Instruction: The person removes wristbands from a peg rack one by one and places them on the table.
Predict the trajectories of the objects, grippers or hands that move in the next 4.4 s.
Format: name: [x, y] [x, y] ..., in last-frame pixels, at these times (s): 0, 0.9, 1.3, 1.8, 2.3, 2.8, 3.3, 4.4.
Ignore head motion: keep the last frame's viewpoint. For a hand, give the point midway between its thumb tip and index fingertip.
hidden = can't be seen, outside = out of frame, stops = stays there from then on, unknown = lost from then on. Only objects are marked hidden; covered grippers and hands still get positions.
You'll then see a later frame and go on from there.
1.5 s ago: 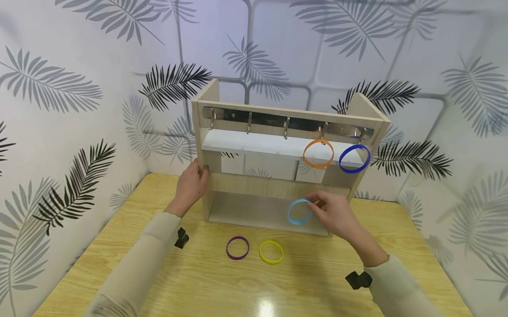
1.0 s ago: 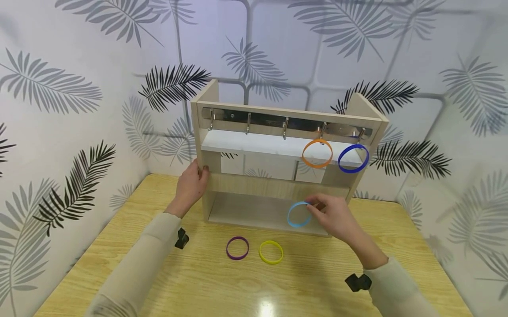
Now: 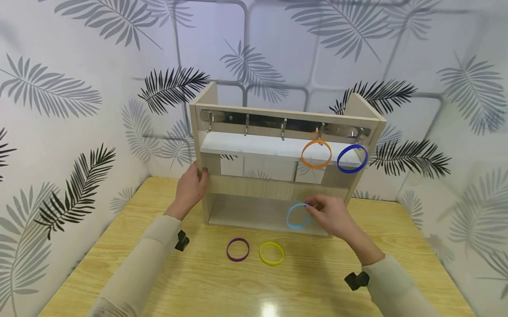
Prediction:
light blue wristband: [299, 217] [300, 236] [298, 242] [298, 245] [299, 245] [296, 245] stops
right hand: [303, 203] [302, 219] [300, 225] [299, 227] [299, 227] [297, 227] [296, 229] [296, 233]

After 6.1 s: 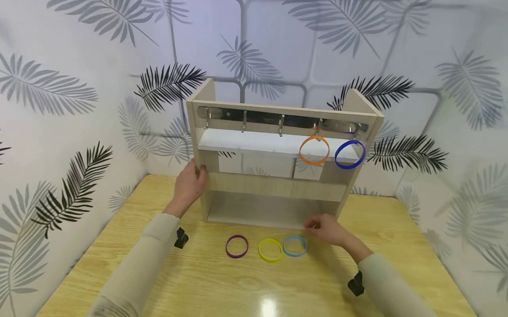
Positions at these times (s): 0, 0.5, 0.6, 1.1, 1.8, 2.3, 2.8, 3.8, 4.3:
orange wristband: [314, 151] [314, 151] [314, 151] [314, 151] [314, 150] [313, 152] [312, 162] [313, 208] [318, 219]
right hand: [303, 223] [307, 201] [311, 191] [327, 150] [320, 145] [320, 145] [320, 152] [316, 195] [321, 207]

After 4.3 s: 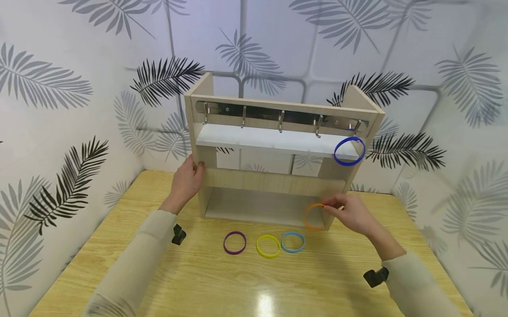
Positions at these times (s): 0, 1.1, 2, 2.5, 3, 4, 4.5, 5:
orange wristband: [317, 217] [323, 242] [325, 246] stops
right hand: [319, 204] [327, 223] [327, 230] [326, 231] [329, 228] [343, 197] [354, 177] [356, 161]

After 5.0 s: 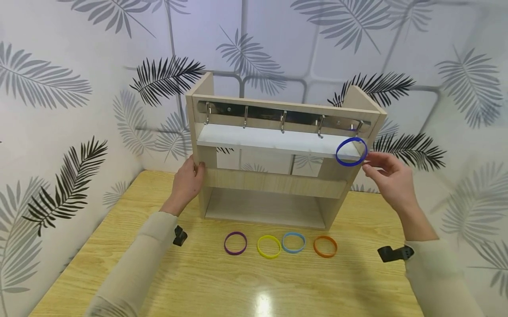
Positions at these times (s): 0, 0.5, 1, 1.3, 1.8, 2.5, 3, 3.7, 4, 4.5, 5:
dark blue wristband: [352, 151] [352, 151] [349, 152] [349, 151] [347, 156] [340, 167] [334, 188] [339, 222] [343, 228] [346, 231] [349, 231]
right hand: [358, 161] [355, 156] [355, 155] [355, 153] [354, 152] [347, 164] [341, 181] [343, 211] [346, 216] [350, 218] [353, 219]

